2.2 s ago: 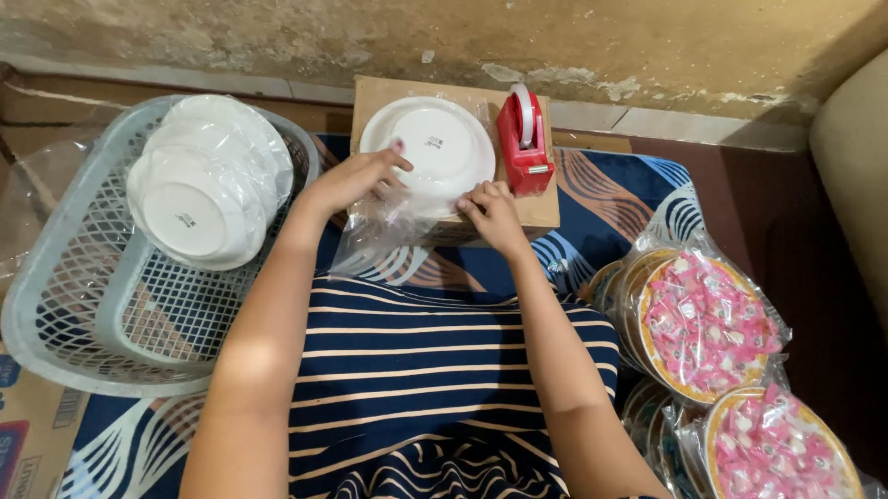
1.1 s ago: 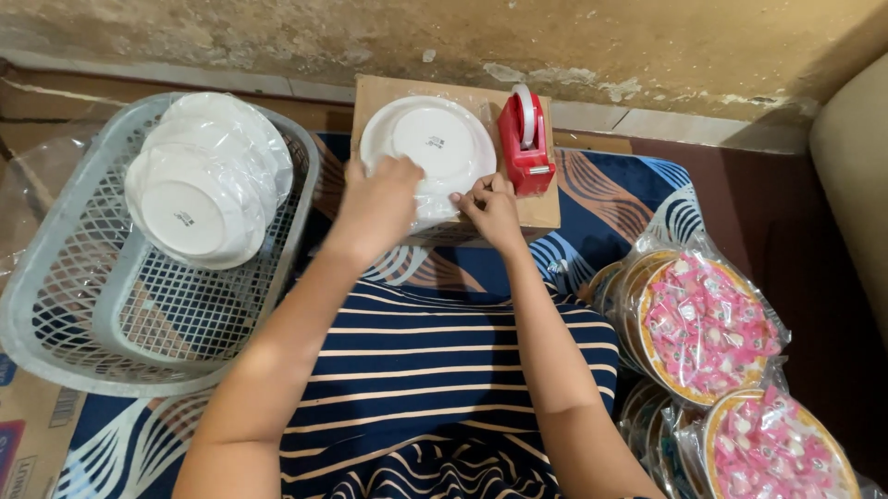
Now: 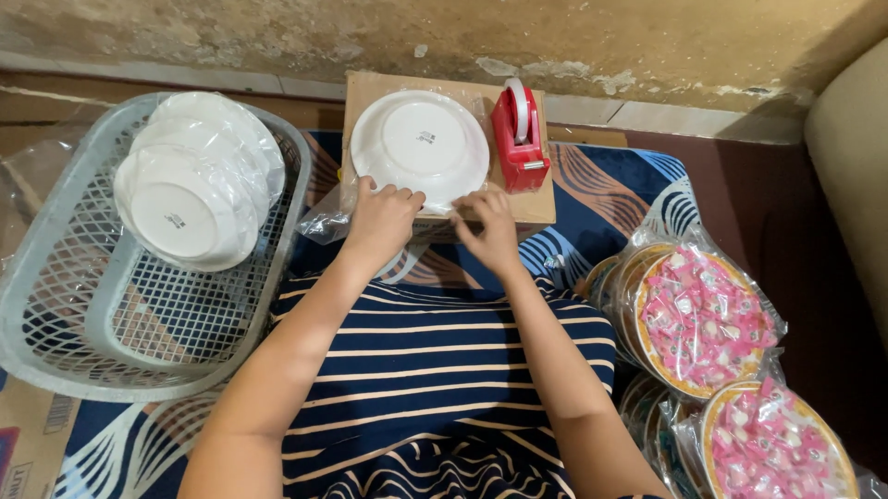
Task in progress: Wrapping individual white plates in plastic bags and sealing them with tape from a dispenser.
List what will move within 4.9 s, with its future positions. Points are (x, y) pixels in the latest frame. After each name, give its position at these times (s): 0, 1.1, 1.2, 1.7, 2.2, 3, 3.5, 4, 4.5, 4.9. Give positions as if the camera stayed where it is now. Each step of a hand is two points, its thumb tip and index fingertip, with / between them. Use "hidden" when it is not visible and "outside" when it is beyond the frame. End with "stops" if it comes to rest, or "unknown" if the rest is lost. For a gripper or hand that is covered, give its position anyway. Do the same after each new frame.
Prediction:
left hand: (410, 203)/(416, 205) (422, 203)/(423, 200) (423, 201)/(424, 202) (421, 192)/(421, 192) (417, 195)/(412, 190) (314, 142)/(313, 125) (351, 190)/(359, 188) (386, 200)/(374, 169) (373, 165)/(350, 158) (433, 212)/(441, 195)
right hand: (452, 219)/(453, 203) (438, 205)/(442, 208) (439, 202)/(444, 207) (452, 213)/(454, 203) (441, 199)/(453, 205) stops

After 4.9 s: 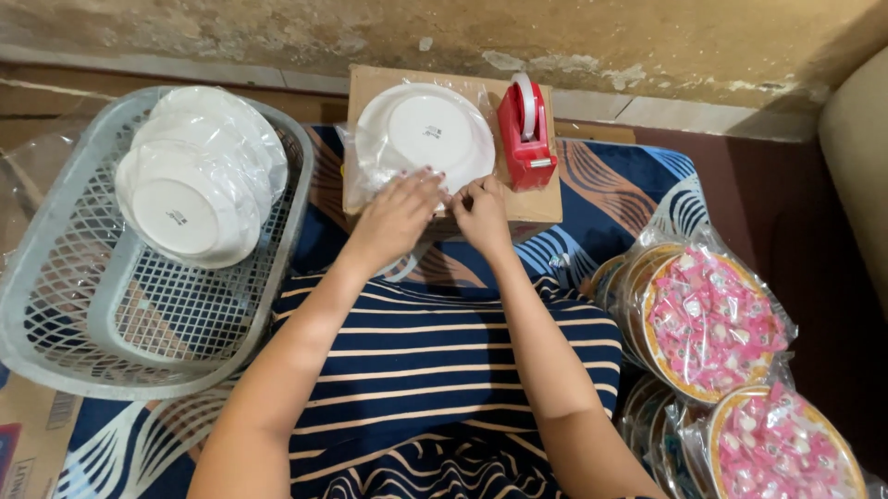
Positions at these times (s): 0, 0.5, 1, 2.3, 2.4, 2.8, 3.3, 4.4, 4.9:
piece of clear tape: hidden hidden hidden hidden hidden (544, 160) (543, 174) stops
left hand: (437, 210)/(446, 193) (440, 184)/(436, 145) stops
right hand: (451, 198)/(460, 203) (449, 200)/(460, 205) (467, 186)/(465, 197) (542, 146)/(538, 152) (548, 144)/(542, 151) (552, 150)/(549, 161) (553, 173)/(548, 177) (548, 179)/(544, 183) (547, 181)/(543, 181)

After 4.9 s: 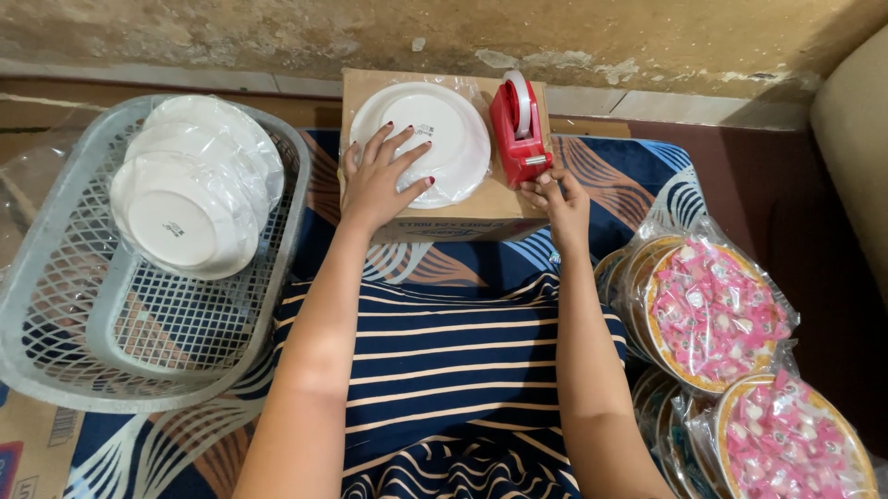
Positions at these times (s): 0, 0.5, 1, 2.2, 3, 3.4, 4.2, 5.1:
piece of clear tape: (541, 175) (540, 176) (534, 187) (462, 188) (463, 187) (467, 193) (455, 195) hidden
right hand: (544, 176)/(540, 177) (544, 178)/(540, 179) (536, 190)/(530, 191) (468, 211)/(450, 188) (466, 204)/(454, 180) (470, 210)/(467, 190) (452, 220)/(446, 197) (458, 181)/(467, 181)

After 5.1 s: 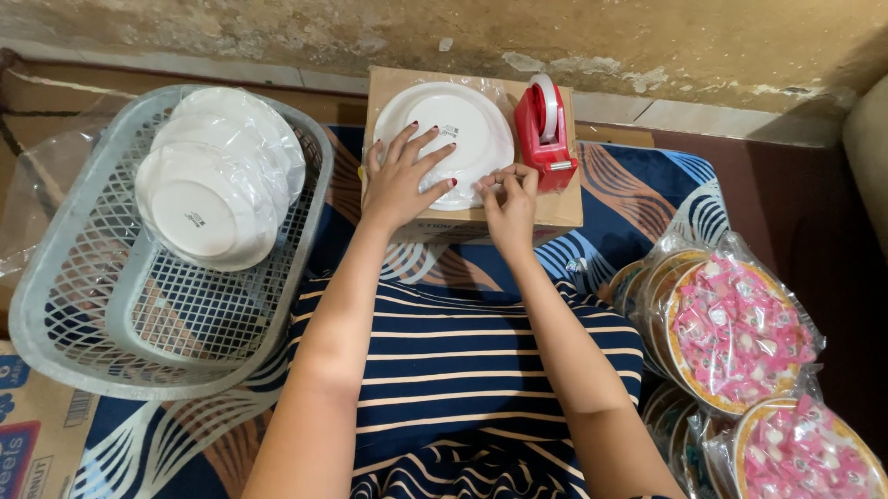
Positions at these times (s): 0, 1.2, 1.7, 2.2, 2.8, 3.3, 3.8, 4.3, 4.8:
left hand: (454, 181)/(453, 152) (454, 182)/(454, 153) (464, 186)/(455, 156) (414, 193)/(444, 180) (404, 210)/(400, 201) (446, 222)/(444, 224) (457, 232)/(467, 231) (451, 204)/(463, 197) (475, 199)/(472, 192)
right hand: (479, 184)/(488, 184) (470, 181)/(486, 179) (475, 200)/(472, 195) (473, 225)/(490, 180) (473, 224)/(484, 191) (472, 225)/(481, 189) (480, 227)/(491, 181) (474, 222)/(490, 185) (473, 224)/(484, 194)

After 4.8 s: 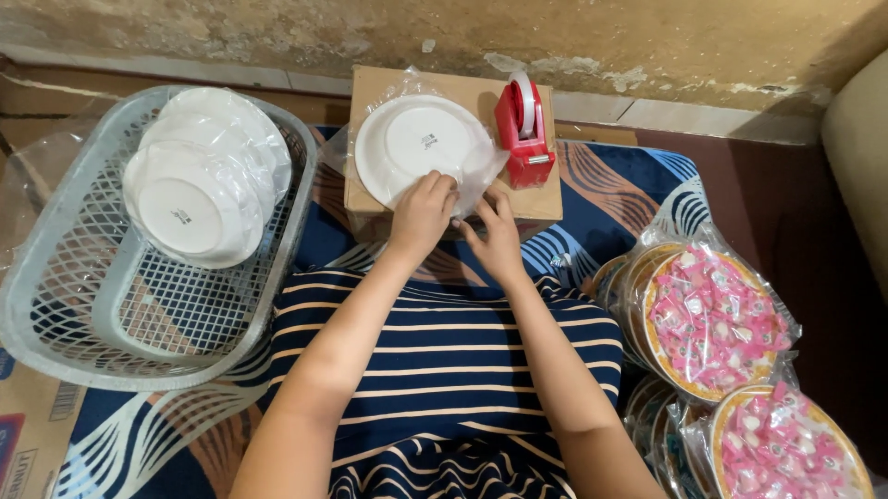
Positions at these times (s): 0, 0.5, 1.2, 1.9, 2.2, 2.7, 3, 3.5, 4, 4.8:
white plate in clear plastic bag: (425, 152) (426, 154) (401, 145) (401, 142) (402, 142) (424, 143) (433, 139) stops
left hand: (457, 196)/(454, 189) (483, 214)/(470, 180) (417, 196)/(414, 175) (418, 184)/(414, 198) (418, 191)/(416, 206) (414, 183)/(415, 196) (439, 203)/(420, 172) (429, 187)/(426, 183) (424, 200)/(414, 200) (419, 189)/(420, 191)
right hand: (455, 220)/(465, 191) (478, 215)/(473, 196) (432, 236)/(429, 198) (449, 199)/(450, 170) (431, 200)/(441, 164) (436, 201)/(449, 196) (441, 188)/(451, 184) (442, 185)/(451, 183) (447, 183)/(456, 184) (451, 183)/(460, 188)

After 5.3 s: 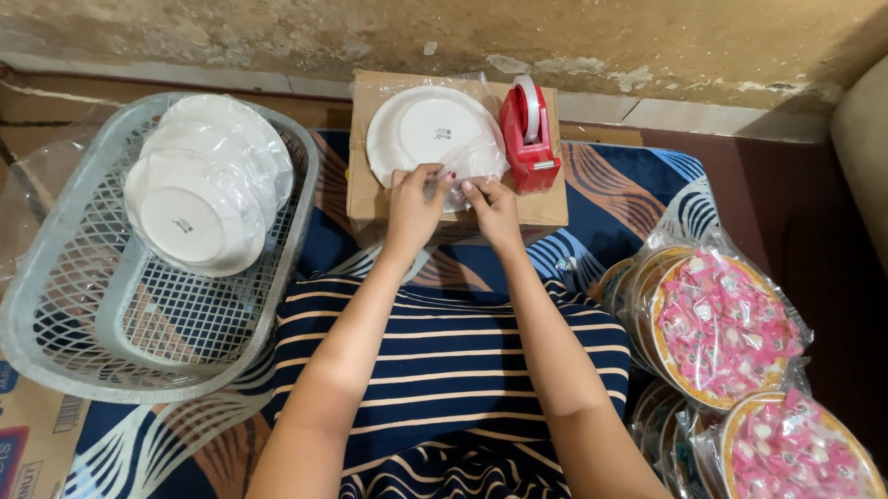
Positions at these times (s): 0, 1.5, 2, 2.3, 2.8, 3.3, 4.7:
left hand: (451, 177)/(443, 173) (466, 157)/(462, 131) (450, 163)/(462, 144) (441, 163)/(448, 147) (449, 151)/(450, 131) (425, 142)/(437, 131) (447, 161)/(445, 156)
right hand: (461, 181)/(459, 188) (460, 186)/(456, 186) (462, 183)/(486, 172) (461, 183)/(465, 174) (461, 183)/(462, 182) (462, 182)/(462, 185) (451, 190)/(453, 161)

